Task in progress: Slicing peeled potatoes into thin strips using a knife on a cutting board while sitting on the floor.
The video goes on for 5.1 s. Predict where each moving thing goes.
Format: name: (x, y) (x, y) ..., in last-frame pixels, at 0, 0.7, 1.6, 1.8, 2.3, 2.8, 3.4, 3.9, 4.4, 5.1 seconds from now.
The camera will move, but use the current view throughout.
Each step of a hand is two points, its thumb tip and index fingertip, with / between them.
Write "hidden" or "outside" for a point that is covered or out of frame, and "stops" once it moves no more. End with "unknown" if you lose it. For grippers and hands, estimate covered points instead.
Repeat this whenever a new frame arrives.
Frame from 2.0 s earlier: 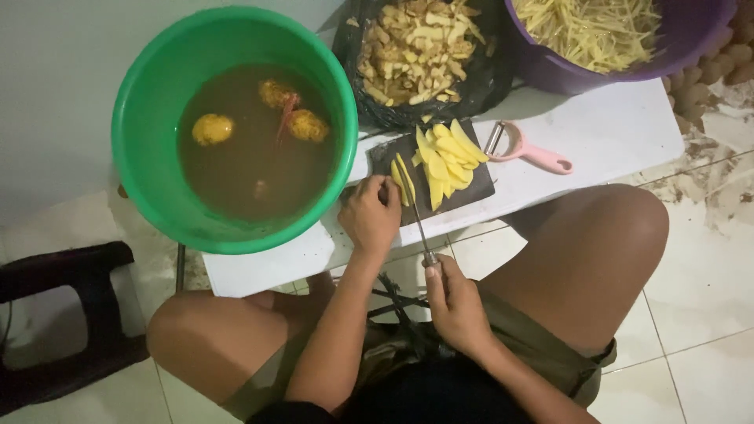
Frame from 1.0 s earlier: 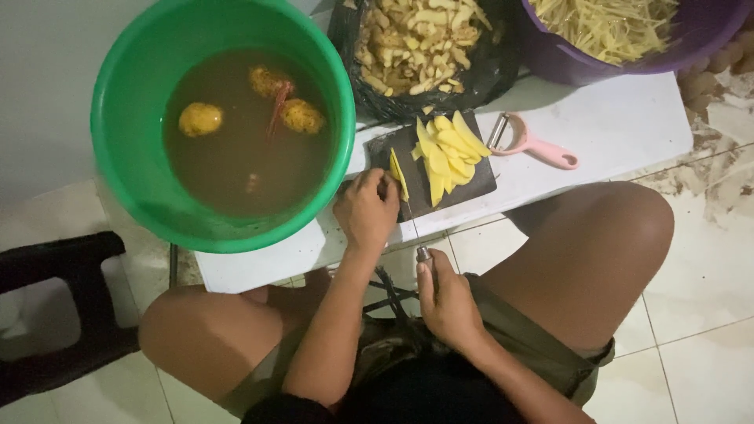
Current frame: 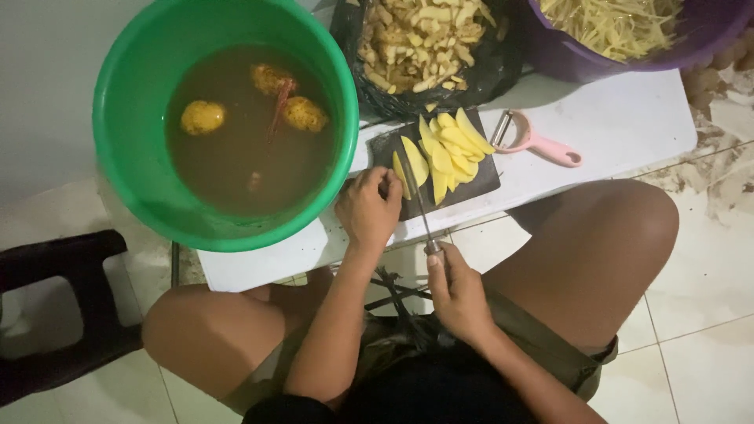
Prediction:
kitchen knife: (424, 219) (418, 230) (414, 221) (412, 216) (415, 224) (425, 224) (415, 228) (411, 226) (409, 221) (433, 232)
right hand: (432, 260)/(426, 253) (425, 268)/(420, 255) (420, 255)/(419, 247) (417, 245)/(418, 237) (422, 262)/(421, 256) (435, 266)/(426, 262) (424, 266)/(415, 261) (415, 263)/(415, 255) (414, 251)/(412, 252) (437, 275)/(446, 255)

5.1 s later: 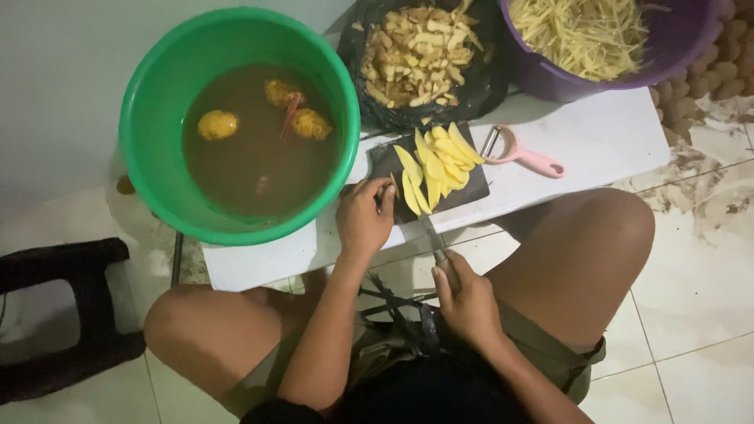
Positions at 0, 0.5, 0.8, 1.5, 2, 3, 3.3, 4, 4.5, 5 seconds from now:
kitchen knife: (431, 233) (431, 218) (443, 210) (492, 201) (516, 195) (521, 194) stops
peeled potato piece: (395, 185) (400, 176) (388, 169) (402, 173) (410, 167) hidden hidden hidden hidden hidden
left hand: (392, 188)/(388, 185) (402, 187)/(393, 190) (390, 184)/(383, 180) (401, 191)/(397, 174) (423, 195)/(422, 176) (427, 176)/(427, 168) (448, 186)/(443, 167) (455, 176)/(468, 160) (434, 189)/(445, 175) (439, 161)/(464, 142)
right hand: (435, 273)/(444, 255) (436, 259)/(445, 233) (444, 256)/(456, 229) (481, 253)/(492, 228) (501, 246)/(510, 222) (512, 242)/(515, 220) stops

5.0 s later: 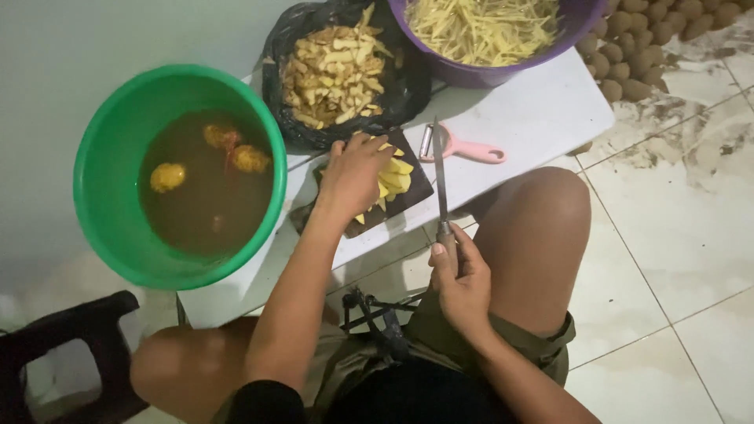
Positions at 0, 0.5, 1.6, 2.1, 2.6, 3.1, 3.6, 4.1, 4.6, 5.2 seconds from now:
kitchen knife: (442, 199) (443, 205) (423, 213) (423, 216) (361, 257) (352, 249) (355, 245) (362, 238) (371, 232) (372, 231)
thick potato slice: hidden hidden (343, 169) (343, 178) (306, 220) (295, 219) (302, 193) stops
left hand: (369, 177)/(391, 155) (376, 162)/(387, 150) (347, 177)/(346, 159) (339, 181)/(340, 171) (294, 220)/(296, 201) (284, 221)/(290, 200) (303, 203)/(303, 183) (296, 199)/(299, 180) stops
right hand: (439, 248)/(445, 224) (441, 254)/(445, 228) (426, 261)/(430, 237) (427, 263)/(428, 239) (378, 281)/(375, 284) (371, 275)/(371, 278) (371, 271)/(374, 278) (379, 264)/(377, 277) (384, 260)/(383, 260) (389, 262)/(386, 254)

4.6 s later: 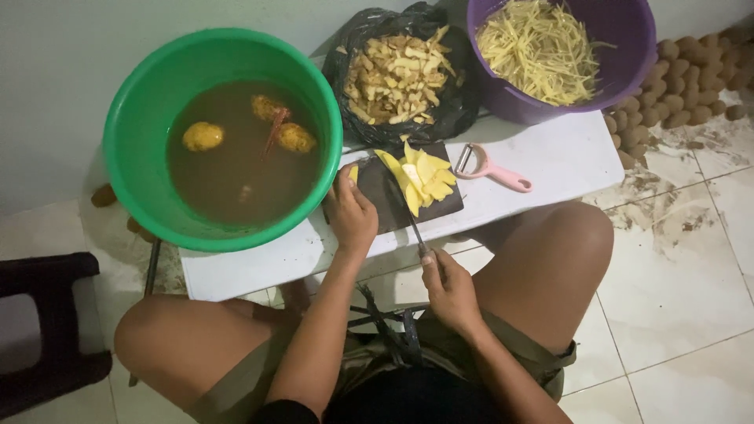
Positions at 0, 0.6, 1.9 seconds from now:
thick potato slice: (352, 177) (349, 177) (362, 189)
left hand: (350, 182)/(355, 164) (348, 185)/(352, 167) (361, 194)/(360, 178)

